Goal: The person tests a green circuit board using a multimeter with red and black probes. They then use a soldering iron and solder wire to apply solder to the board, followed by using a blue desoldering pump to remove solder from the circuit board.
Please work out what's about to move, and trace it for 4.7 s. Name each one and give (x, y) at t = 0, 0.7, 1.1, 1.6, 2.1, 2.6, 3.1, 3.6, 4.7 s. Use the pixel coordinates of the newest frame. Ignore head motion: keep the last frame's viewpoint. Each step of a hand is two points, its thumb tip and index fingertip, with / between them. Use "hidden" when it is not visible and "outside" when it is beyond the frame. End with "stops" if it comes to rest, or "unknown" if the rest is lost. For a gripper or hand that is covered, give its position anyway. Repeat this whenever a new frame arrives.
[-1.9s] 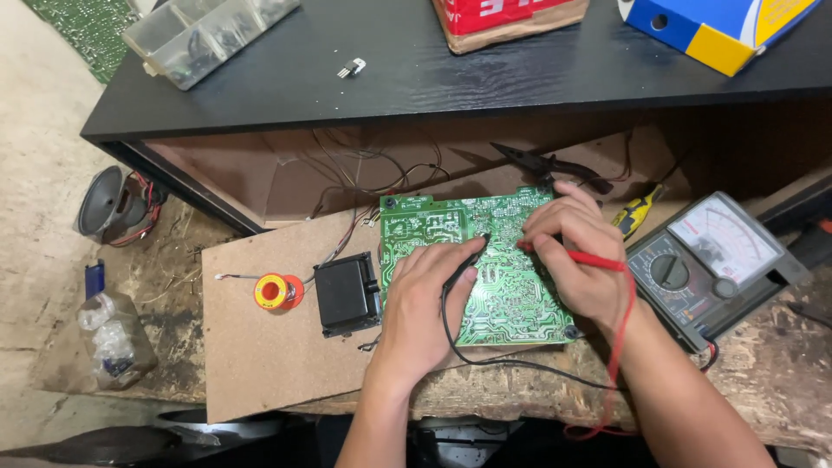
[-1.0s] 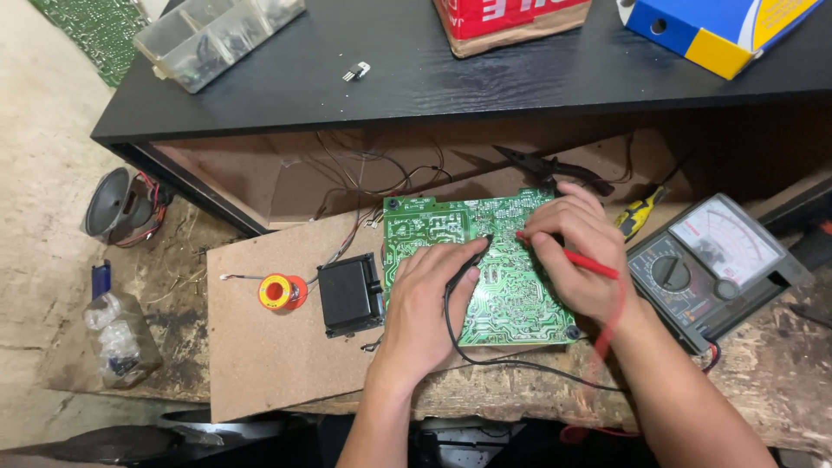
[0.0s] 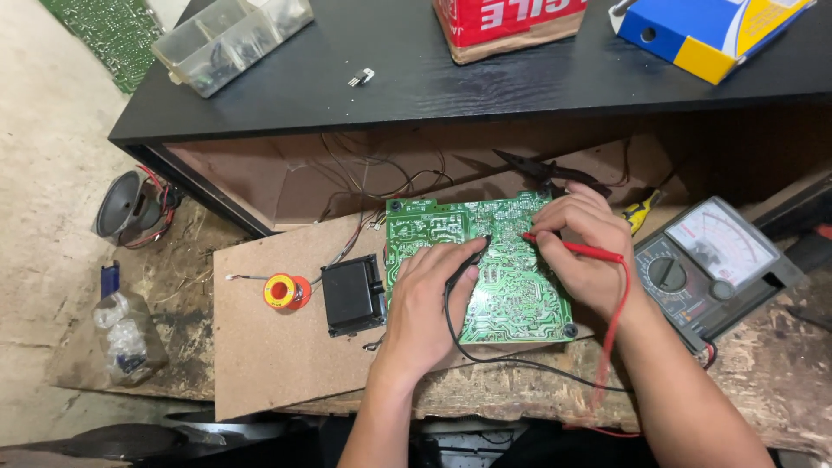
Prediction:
black multimeter probe: (467, 265) (488, 239) (488, 239) (495, 243) stops
left hand: (473, 267)/(486, 243) (499, 244)/(508, 219) (497, 244)/(508, 221) (499, 250)/(516, 225) stops
right hand: (538, 228)/(535, 238) (545, 221)/(540, 231) (545, 220)/(538, 229) (544, 221)/(539, 229) (544, 216)/(537, 225) (545, 214)/(538, 224) stops

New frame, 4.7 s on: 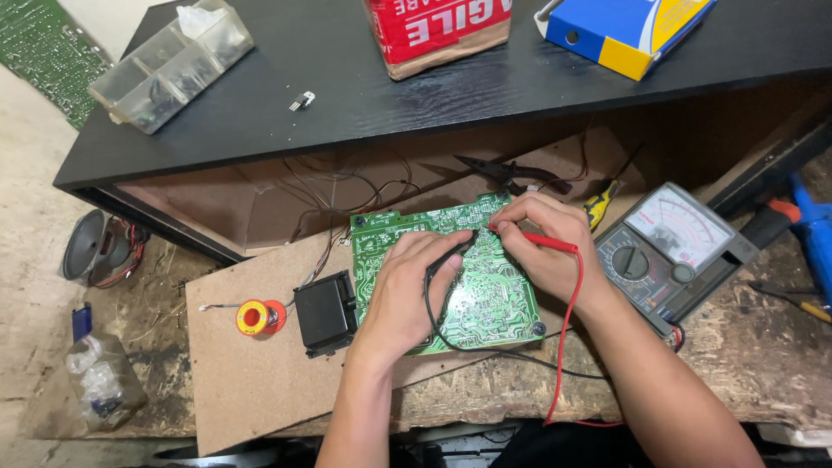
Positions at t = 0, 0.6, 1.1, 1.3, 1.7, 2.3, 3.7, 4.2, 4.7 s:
red multimeter probe: (533, 238) (535, 238) (538, 238) (538, 238) (538, 237) (541, 237) (537, 230) (515, 241) (514, 243)
black multimeter probe: (451, 252) (450, 252) (449, 251) (450, 251) (449, 250) (451, 250) (441, 195) (441, 203) (440, 202)
left hand: (455, 258)/(471, 238) (455, 260)/(468, 240) (454, 259)/(467, 236) (455, 258)/(468, 237) (454, 258)/(469, 236) (455, 258)/(470, 234) (448, 191)/(465, 182) (443, 199)/(461, 198) (442, 197)/(460, 198)
right hand: (500, 218)/(497, 228) (501, 218)/(495, 226) (504, 217)/(498, 230) (504, 218)/(498, 231) (504, 218)/(498, 231) (506, 219)/(499, 229) (510, 209)/(506, 188) (484, 218)/(482, 220) (482, 219)/(479, 218)

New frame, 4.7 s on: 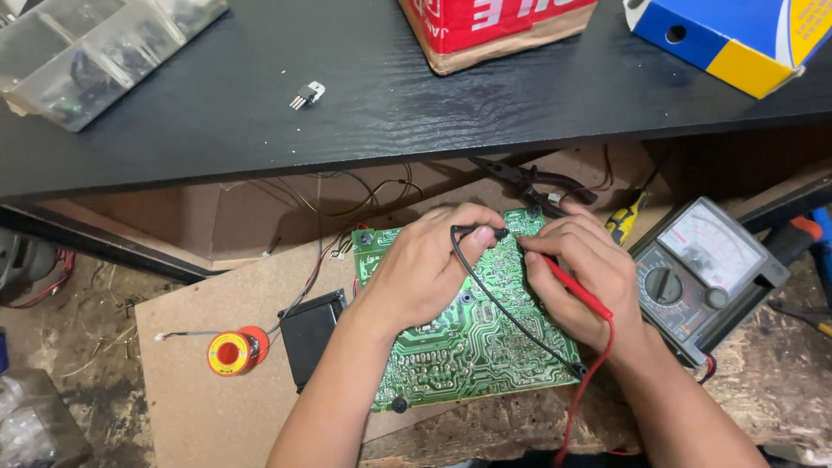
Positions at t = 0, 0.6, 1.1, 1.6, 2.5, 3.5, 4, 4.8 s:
red multimeter probe: (568, 282) (574, 285) (586, 268) (594, 270) (600, 275) (591, 278) (594, 272) (604, 219)
left hand: (486, 227)/(501, 223) (487, 229)/(499, 229) (494, 233)/(509, 234) (501, 245)/(511, 234) (507, 245)/(513, 237) (503, 245)/(513, 238) (504, 243)/(513, 235) (501, 240)/(512, 229)
right hand: (527, 250)/(523, 248) (533, 252)/(529, 254) (542, 240)/(537, 246) (551, 240)/(543, 246) (557, 242)/(552, 251) (552, 247)/(546, 251) (552, 242)/(548, 248) (559, 222)/(559, 215)

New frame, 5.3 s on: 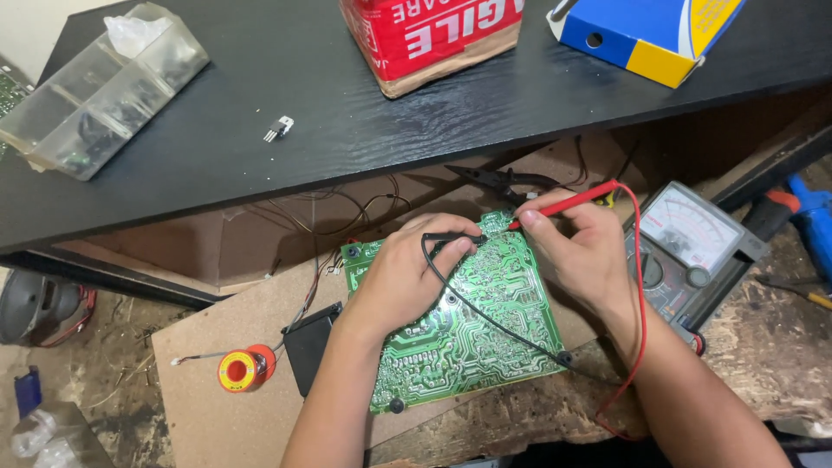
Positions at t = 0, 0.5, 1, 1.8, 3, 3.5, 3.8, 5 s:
black multimeter probe: (455, 238) (455, 236) (457, 236) (464, 244) (466, 253) (466, 250) (467, 247) (465, 254)
left hand: (468, 240)/(478, 233) (469, 237)/(481, 229) (470, 236)/(482, 226) (478, 250)/(490, 237) (481, 257)/(496, 243) (482, 255)/(496, 242) (482, 253)/(495, 242) (481, 260)/(496, 248)

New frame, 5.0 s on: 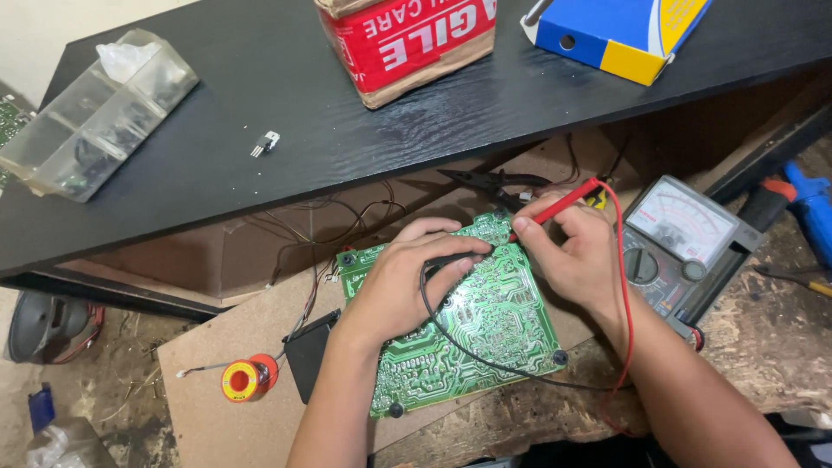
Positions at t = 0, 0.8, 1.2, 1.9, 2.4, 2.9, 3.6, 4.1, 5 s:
red multimeter probe: (555, 208) (554, 208) (550, 215) (551, 220) (551, 221) (548, 221) (546, 224) (541, 234) (535, 247)
black multimeter probe: (454, 257) (456, 257) (456, 250) (457, 252) (457, 257) (456, 250) (452, 248) (452, 247) (446, 243)
left hand: (469, 262)/(484, 250) (472, 261)/(487, 248) (469, 255)/(485, 243) (471, 256)/(487, 244) (474, 259)/(487, 251) (469, 253)/(484, 242) (465, 250)/(479, 244) (464, 248)/(478, 244) (458, 244)/(472, 235)
right hand: (515, 219)/(513, 220) (515, 222)/(512, 222) (508, 224)/(505, 226) (512, 228)/(509, 234) (514, 229)/(516, 233) (506, 229)/(505, 231) (503, 231)/(505, 232) (498, 238)/(500, 237) (491, 244)/(494, 248)

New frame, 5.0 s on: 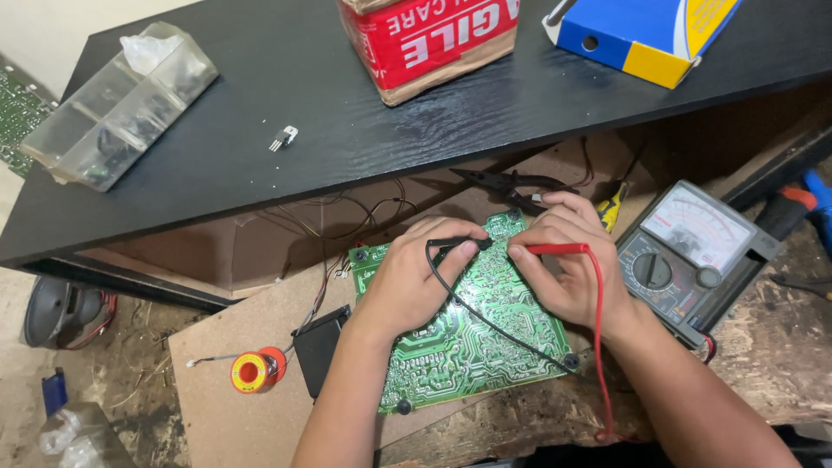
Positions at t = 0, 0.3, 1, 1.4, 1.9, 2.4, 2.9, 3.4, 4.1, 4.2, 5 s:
left hand: (472, 243)/(485, 235) (470, 242)/(484, 236) (470, 242)/(484, 236) (472, 243)/(483, 238) (472, 245)/(479, 247) (474, 245)/(479, 250) (474, 245)/(482, 250) (474, 246)/(484, 246) (474, 244)/(485, 238) stops

